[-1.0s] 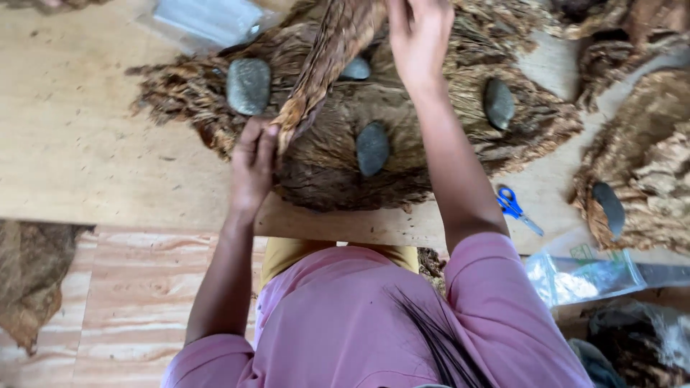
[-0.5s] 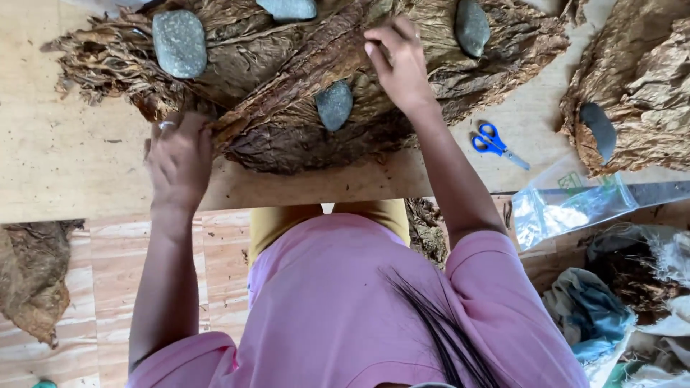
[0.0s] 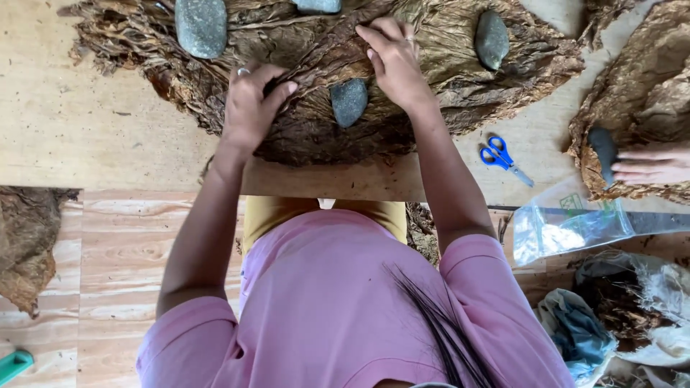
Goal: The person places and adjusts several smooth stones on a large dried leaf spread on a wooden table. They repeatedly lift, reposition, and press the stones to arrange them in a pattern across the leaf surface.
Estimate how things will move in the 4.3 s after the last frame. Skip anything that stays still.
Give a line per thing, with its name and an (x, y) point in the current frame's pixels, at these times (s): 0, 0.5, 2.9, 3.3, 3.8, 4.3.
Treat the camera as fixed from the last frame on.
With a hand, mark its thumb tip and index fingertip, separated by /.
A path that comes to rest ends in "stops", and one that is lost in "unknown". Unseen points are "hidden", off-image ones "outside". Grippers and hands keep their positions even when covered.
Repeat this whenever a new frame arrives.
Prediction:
large dried tobacco leaf: (321, 59) (311, 49) (363, 77) (378, 74) (361, 62) (337, 54)
left hand: (293, 86)/(287, 76) (263, 32)/(263, 51) outside (371, 57)/(358, 57) outside (450, 18)/(444, 18)
right hand: (375, 55)/(359, 32) (378, 62)/(376, 61) (363, 139)/(356, 135) (362, 126)/(355, 120) (349, 149)/(350, 138) (429, 101)/(450, 74)

